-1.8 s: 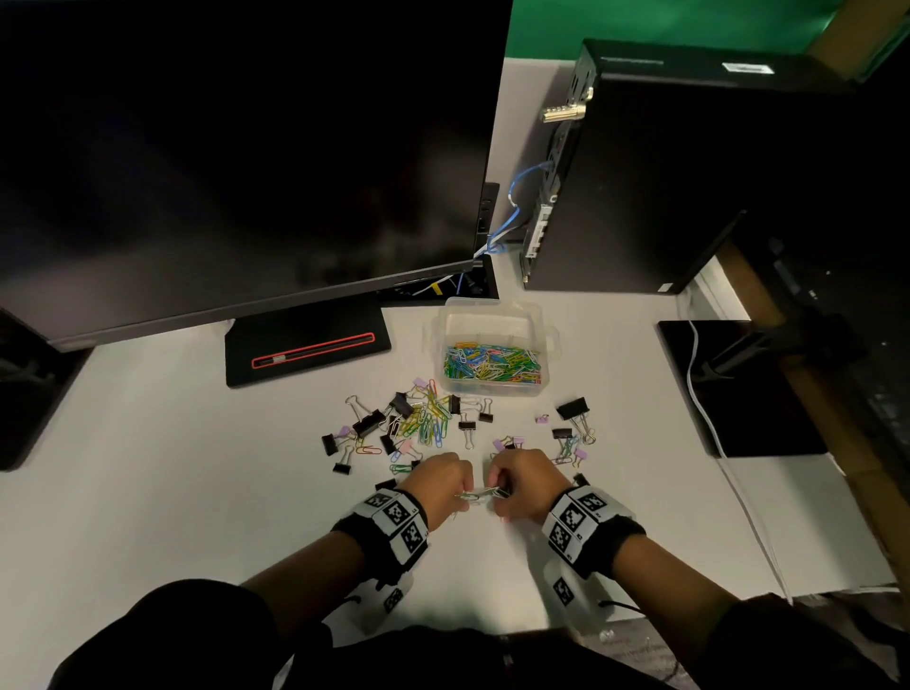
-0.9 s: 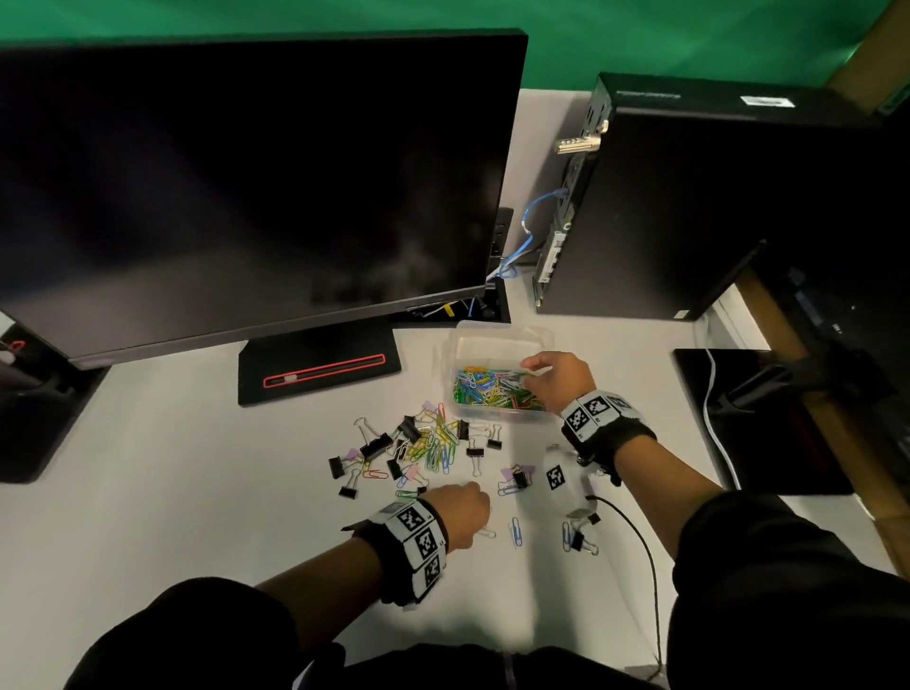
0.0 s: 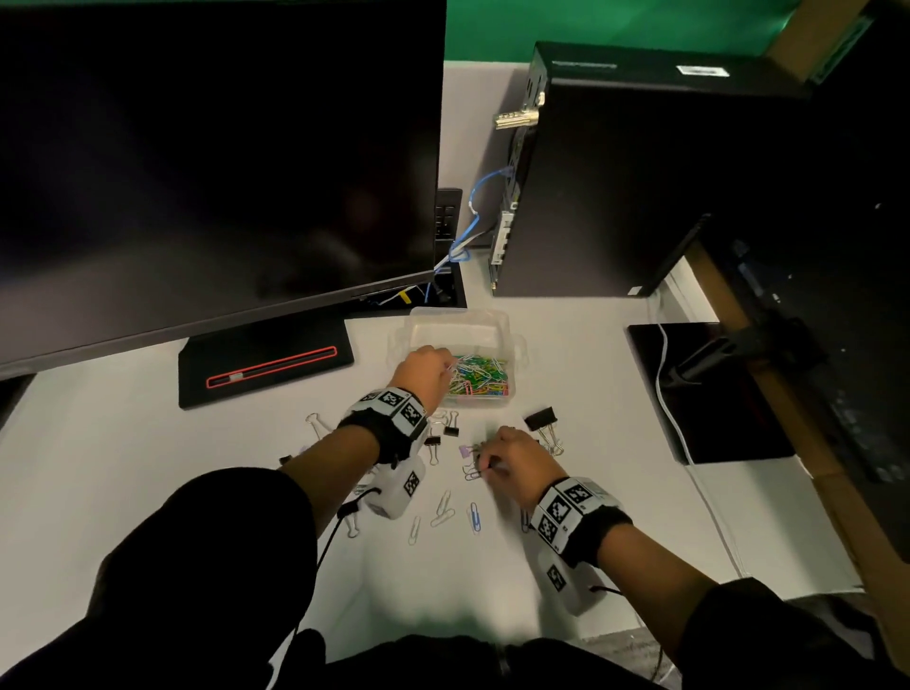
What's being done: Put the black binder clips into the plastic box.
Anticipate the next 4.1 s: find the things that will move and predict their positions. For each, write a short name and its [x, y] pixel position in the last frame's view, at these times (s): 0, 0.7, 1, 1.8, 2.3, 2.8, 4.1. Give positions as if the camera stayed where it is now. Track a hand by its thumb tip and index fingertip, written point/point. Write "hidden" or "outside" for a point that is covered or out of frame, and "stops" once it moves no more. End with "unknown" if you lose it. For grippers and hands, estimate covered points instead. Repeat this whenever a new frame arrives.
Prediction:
left hand: [446, 365]/[450, 362] [431, 494]/[443, 472] [419, 537]/[435, 498] [479, 521]/[447, 473] [455, 496]/[453, 486] [447, 492]/[445, 481] [446, 483]/[442, 478]
right hand: [486, 470]/[480, 473] [493, 490]/[487, 492] [532, 510]/[509, 500] [530, 509]/[511, 503] [499, 521]/[496, 517] [500, 521]/[497, 519] [506, 514]/[507, 508]

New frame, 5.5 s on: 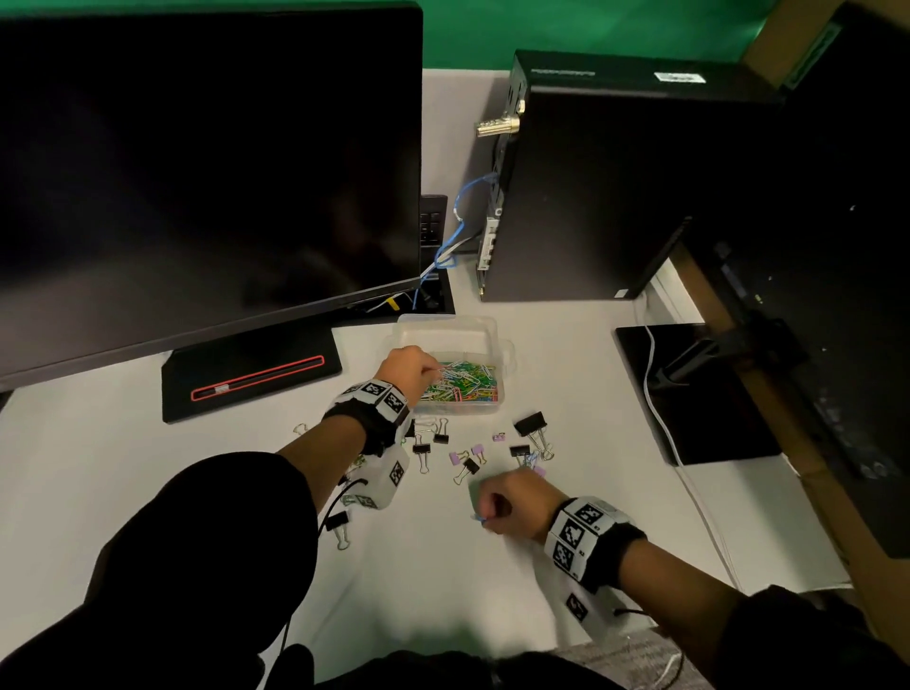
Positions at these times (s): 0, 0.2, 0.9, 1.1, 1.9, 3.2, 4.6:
left hand: [435, 371]/[437, 370] [413, 371]/[435, 356] [374, 453]/[386, 447] [375, 472]/[382, 456] [514, 480]/[516, 456] [509, 521]/[512, 501] [439, 370]/[440, 374]
right hand: [490, 522]/[487, 521] [488, 437]/[486, 437] [545, 509]/[533, 502] [531, 504]/[520, 491] [541, 505]/[541, 511] [548, 472]/[545, 470] [545, 451]/[533, 438]

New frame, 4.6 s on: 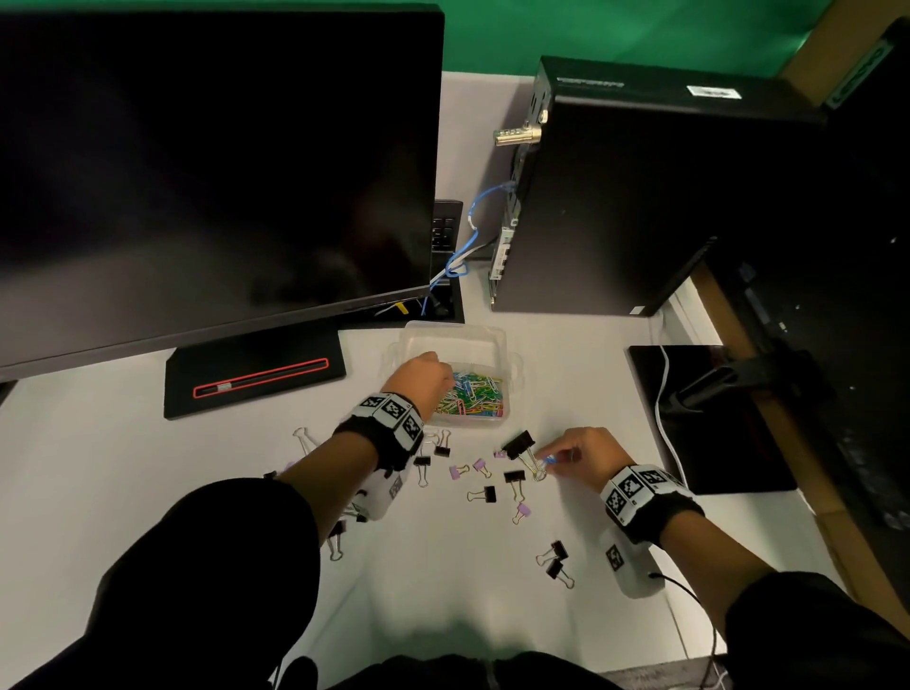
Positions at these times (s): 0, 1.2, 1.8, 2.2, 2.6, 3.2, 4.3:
left hand: [444, 381]/[445, 385] [429, 454]/[459, 453] [407, 489]/[384, 445] [388, 462]/[390, 446] [368, 466]/[373, 452] [351, 428]/[354, 415] [413, 372]/[432, 368]
right hand: [548, 471]/[536, 457] [549, 420]/[549, 419] [485, 406]/[474, 385] [425, 437]/[407, 436] [397, 469]/[380, 427] [384, 489]/[378, 439] [479, 380]/[465, 378]

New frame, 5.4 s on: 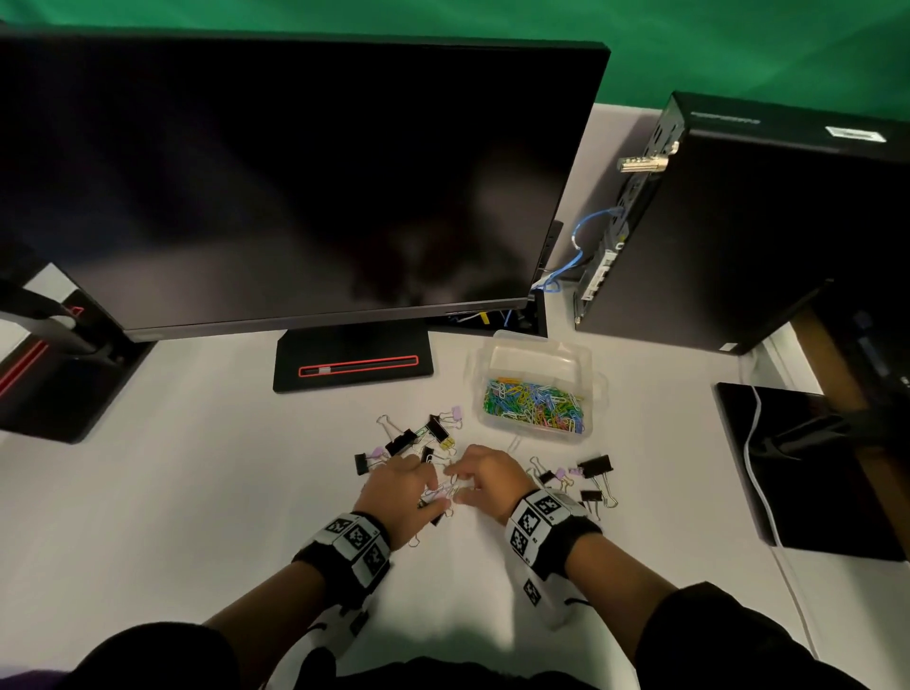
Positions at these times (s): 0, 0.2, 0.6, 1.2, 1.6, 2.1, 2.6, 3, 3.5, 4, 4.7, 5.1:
small bunch of coloured paper clips: hidden hidden [462, 493] [468, 499] [468, 499] [471, 508] [487, 516] [477, 514] [482, 514] hidden hidden hidden
left hand: [452, 497]/[434, 485] [449, 494]/[441, 485] [457, 492]/[445, 478] [444, 494]/[438, 484] [395, 490]/[398, 476] [407, 508]/[416, 504] [463, 516]/[462, 460] [474, 528]/[479, 493] [469, 510]/[482, 499] [462, 496]/[483, 476] [455, 477]/[472, 472] [489, 445]/[505, 438]
right hand: [455, 496]/[445, 470] [460, 489]/[458, 480] [466, 501]/[463, 460] [496, 476]/[500, 442] [456, 509]/[457, 460] [461, 513]/[441, 495] [483, 537]/[489, 481] [478, 527]/[479, 500] [498, 527]/[483, 521] [511, 530]/[504, 522] [556, 475]/[543, 463] [549, 511]/[520, 496]

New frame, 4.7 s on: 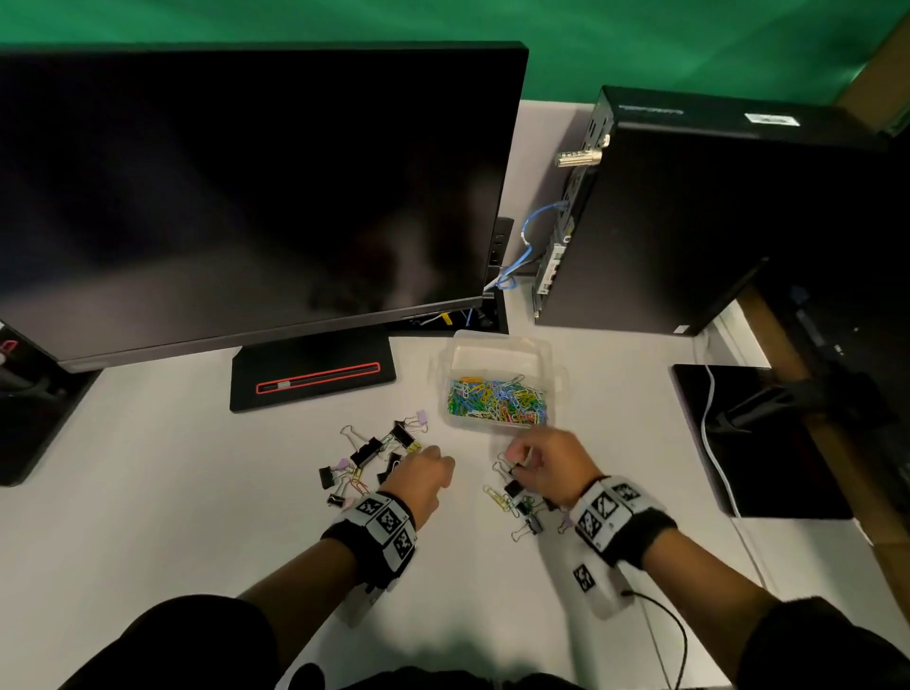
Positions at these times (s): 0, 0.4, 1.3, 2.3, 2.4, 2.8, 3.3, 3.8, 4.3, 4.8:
left hand: [423, 481]/[441, 475] [454, 446]/[471, 437] [499, 509]/[522, 489] [487, 494]/[488, 487] [480, 488]/[486, 484] [496, 396]/[496, 398] [454, 415]/[481, 392] [382, 415]/[411, 388] [385, 457]/[381, 427] [366, 442]/[365, 424]
right hand: [522, 469]/[509, 459] [518, 506]/[490, 494] [533, 518]/[520, 499] [557, 414]/[546, 408] [555, 403]/[546, 393] [525, 506]/[524, 499] [531, 499]/[526, 506] [529, 391]/[530, 373] [421, 452]/[413, 426] [422, 450]/[403, 437]

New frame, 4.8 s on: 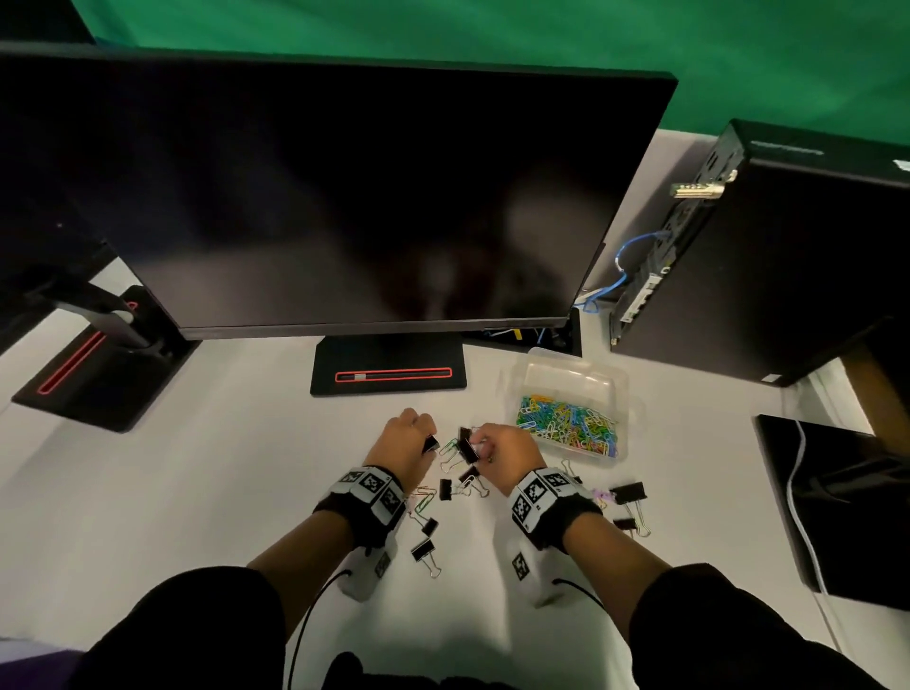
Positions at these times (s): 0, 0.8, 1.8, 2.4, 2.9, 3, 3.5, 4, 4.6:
large black binder clip: [429, 445] [407, 434] stops
medium black binder clip: [466, 450] [473, 452] [396, 416] stops
left hand: [433, 444]/[433, 427] [481, 461]/[479, 431] [399, 413]/[394, 406] [389, 466]/[394, 456] [404, 465]/[395, 449] [421, 478]/[409, 453] [433, 496]/[428, 467] [427, 493]/[426, 483] [428, 498]/[445, 477]
right hand: [487, 461]/[469, 445] [520, 483]/[516, 484] [491, 499]/[480, 501] [475, 462]/[457, 459] [469, 454]/[454, 451] [472, 457]/[459, 456] [455, 472]/[451, 460] [476, 486]/[474, 484] [504, 514]/[499, 501]

